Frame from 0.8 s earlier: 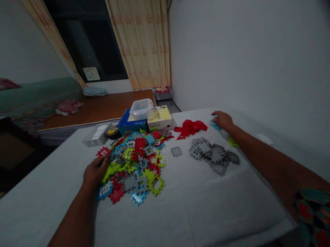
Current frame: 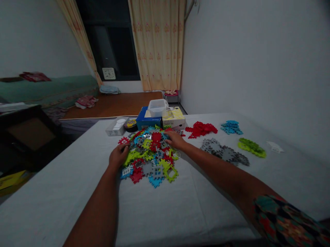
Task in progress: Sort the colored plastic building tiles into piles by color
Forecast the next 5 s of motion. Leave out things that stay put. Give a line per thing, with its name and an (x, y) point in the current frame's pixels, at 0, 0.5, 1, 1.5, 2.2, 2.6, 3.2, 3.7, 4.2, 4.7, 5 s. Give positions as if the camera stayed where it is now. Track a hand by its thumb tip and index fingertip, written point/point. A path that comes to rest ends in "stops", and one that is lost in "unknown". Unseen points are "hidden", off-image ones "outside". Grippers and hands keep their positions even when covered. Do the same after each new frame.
light blue plastic tile: (164, 137) (167, 140) (173, 137) (219, 125) (225, 127) hidden hidden hidden hidden hidden hidden
solid red tile: (156, 138) (156, 138) (156, 138) (156, 138) (156, 138) (156, 138) (173, 148) (175, 145) (200, 126) hidden hidden
right hand: (166, 141)/(163, 134) (170, 145)/(167, 140) (177, 137)/(175, 137) (223, 125)/(222, 125) (225, 125)/(225, 125) (168, 147)/(166, 142) (173, 150)/(173, 147) (178, 146)/(180, 145) (202, 125)/(204, 124) (191, 134)/(192, 132) (183, 153)/(182, 152)

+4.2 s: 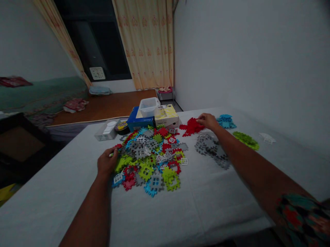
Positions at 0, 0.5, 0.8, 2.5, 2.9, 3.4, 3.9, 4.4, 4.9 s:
red lattice tile: hidden hidden hidden (170, 140) (170, 140) (170, 140) (172, 141) (173, 141) (186, 119)
right hand: (196, 122)/(198, 121) (185, 132)/(186, 130) (178, 152)/(177, 151) unknown

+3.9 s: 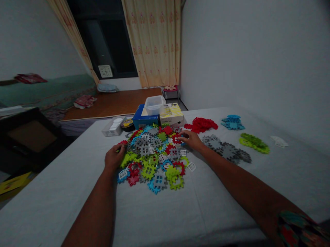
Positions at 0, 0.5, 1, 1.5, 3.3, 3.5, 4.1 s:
red lattice tile: (177, 139) (178, 140) (192, 118) (203, 122) hidden hidden hidden
right hand: (178, 139)/(179, 138) (181, 138)/(180, 137) (196, 118)/(197, 118) (199, 116)/(201, 113) (189, 126)/(190, 125) (178, 156)/(176, 150) (179, 152)/(179, 149)

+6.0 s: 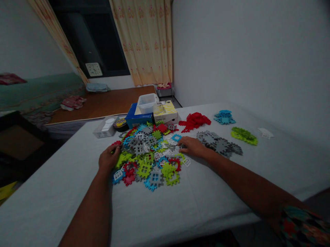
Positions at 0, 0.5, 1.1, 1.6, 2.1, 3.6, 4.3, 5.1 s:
small white window insert: (178, 149) (200, 128) (266, 133) hidden hidden hidden hidden hidden
small white window insert: hidden hidden hidden (173, 148) (173, 146) (268, 134) hidden hidden
small white window insert: (187, 162) (187, 162) (187, 162) (187, 162) (187, 162) (187, 162) (188, 159) (265, 128)
right hand: (180, 152)/(178, 147) (199, 128)/(199, 129) (272, 132)/(271, 133) (190, 143)/(186, 141) (176, 146)/(174, 145) (278, 132)/(275, 127) (188, 164)/(188, 158) (260, 127)/(261, 126)

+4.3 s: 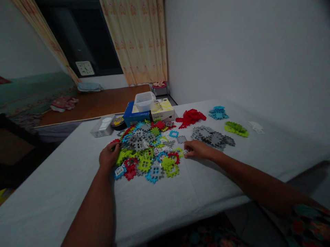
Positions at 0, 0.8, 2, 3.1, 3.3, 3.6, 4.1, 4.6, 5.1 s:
small white window insert: (186, 152) (254, 121) hidden hidden hidden hidden hidden hidden hidden
lime green frame tile: (172, 170) (172, 170) (172, 170) (172, 170) (172, 170) (180, 173) (174, 183) stops
red frame tile: (174, 158) (174, 158) (174, 158) (174, 158) (174, 158) (174, 156) (175, 154) (192, 114) (189, 113)
right hand: (187, 157)/(186, 152) (251, 121)/(251, 120) (193, 137)/(191, 132) (200, 132)/(198, 127) (181, 151)/(176, 146) (176, 155)/(174, 152) (179, 162)/(171, 151) (191, 118)/(191, 112) (185, 114)/(185, 112)

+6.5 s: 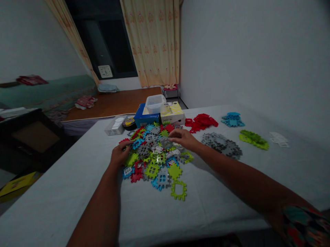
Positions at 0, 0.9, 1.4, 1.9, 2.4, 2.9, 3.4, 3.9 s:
gray window tile: (176, 134) (211, 128) hidden hidden hidden hidden hidden hidden
gray plastic tile: hidden hidden hidden (173, 138) (167, 140) (182, 132) (221, 138) hidden
left hand: (129, 148)/(133, 143) (122, 148)/(126, 144) stops
right hand: (169, 141)/(169, 139) (212, 128)/(211, 128) (169, 145)/(167, 142) (170, 138)/(168, 139) (166, 145)/(165, 137) (183, 133)/(180, 132) (220, 131)/(219, 132) (213, 138)/(211, 134)

